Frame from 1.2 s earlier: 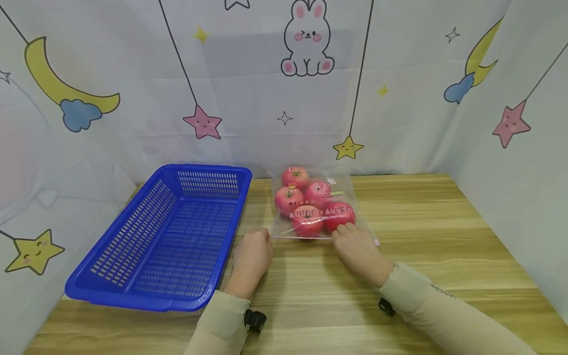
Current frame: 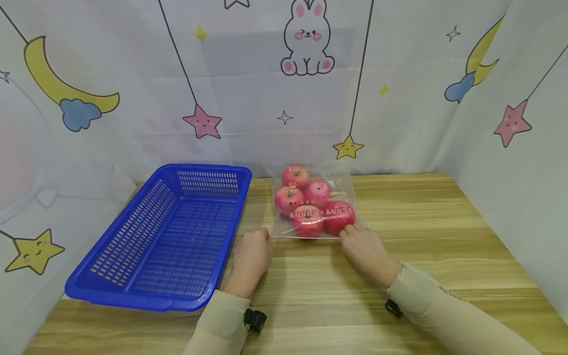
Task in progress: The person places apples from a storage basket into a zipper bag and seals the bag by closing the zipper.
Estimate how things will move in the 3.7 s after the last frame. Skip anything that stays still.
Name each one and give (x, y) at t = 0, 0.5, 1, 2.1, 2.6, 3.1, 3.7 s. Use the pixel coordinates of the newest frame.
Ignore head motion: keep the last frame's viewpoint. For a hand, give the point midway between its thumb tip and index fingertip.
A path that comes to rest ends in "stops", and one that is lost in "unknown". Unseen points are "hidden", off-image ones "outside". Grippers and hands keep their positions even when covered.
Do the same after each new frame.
right hand: (342, 239) (345, 240) (349, 239) (353, 237) (359, 238) unknown

